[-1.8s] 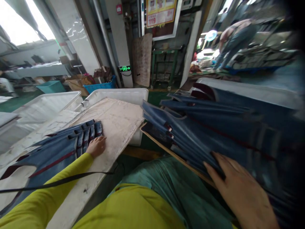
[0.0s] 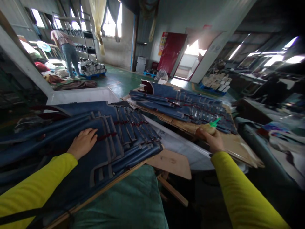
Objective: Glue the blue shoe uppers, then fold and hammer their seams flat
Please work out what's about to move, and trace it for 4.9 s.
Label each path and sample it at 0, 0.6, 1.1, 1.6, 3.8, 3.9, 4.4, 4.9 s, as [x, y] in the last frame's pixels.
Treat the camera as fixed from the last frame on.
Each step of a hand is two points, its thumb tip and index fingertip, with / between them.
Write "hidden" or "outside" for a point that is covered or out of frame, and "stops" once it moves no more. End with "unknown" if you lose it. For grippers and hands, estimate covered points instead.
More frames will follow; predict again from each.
glue squeeze bottle with green nozzle: [207, 130] [170, 137] [183, 156] [176, 127] hidden [112, 105] [115, 114] [116, 114]
right hand: [203, 129]/[202, 127] [170, 145]/[171, 131] [182, 158]/[191, 152] [176, 121]/[178, 113] unknown

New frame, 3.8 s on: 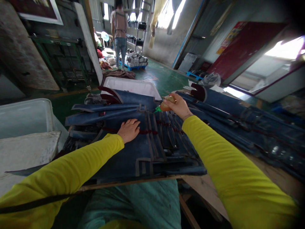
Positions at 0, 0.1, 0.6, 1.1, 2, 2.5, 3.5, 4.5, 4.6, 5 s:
glue squeeze bottle with green nozzle: hidden [167, 104] [170, 115] [171, 116] [174, 125] [180, 136] [182, 143] [175, 129] [176, 130] [174, 127]

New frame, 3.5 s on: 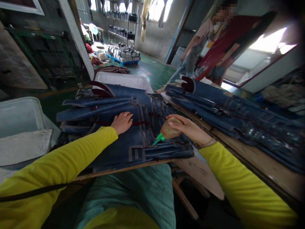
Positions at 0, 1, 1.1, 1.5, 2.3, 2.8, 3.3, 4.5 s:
glue squeeze bottle with green nozzle: [170, 129] [164, 117] [165, 118] [163, 116] [158, 102] [158, 103] [153, 97] [157, 110]
right hand: [169, 123]/[166, 118] [164, 116]/[164, 108] [164, 116]/[164, 109] [163, 116]/[164, 106] [157, 102]/[159, 94] [156, 99]/[158, 96] [152, 94]/[154, 90] [155, 104]/[155, 103]

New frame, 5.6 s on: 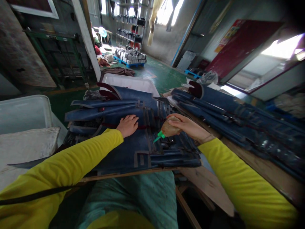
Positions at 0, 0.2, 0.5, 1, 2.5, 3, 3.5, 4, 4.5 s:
glue squeeze bottle with green nozzle: [170, 128] [172, 131] [173, 134] [167, 126] [162, 113] [160, 104] [160, 107] [158, 102] [158, 108]
right hand: [168, 122]/[166, 119] [170, 125]/[166, 122] [171, 128]/[167, 123] [167, 123]/[166, 116] [161, 112]/[162, 105] [159, 104]/[161, 96] [159, 105]/[161, 98] [158, 101]/[160, 95] [157, 104]/[158, 102]

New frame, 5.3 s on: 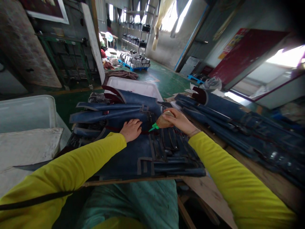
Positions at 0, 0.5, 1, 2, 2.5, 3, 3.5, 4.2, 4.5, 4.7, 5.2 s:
glue squeeze bottle with green nozzle: [164, 121] [167, 126] [171, 137] [173, 142] [167, 130] [166, 125] [163, 118] [161, 108] [161, 109] [162, 114] [165, 121]
right hand: [163, 116]/[163, 113] [165, 121]/[164, 118] [169, 130]/[165, 126] [172, 139]/[168, 130] [167, 128]/[167, 120] [166, 125]/[166, 116] [163, 118]/[163, 110] [160, 108]/[162, 101] [160, 109]/[163, 102] [161, 112]/[163, 106] [163, 116]/[162, 113]

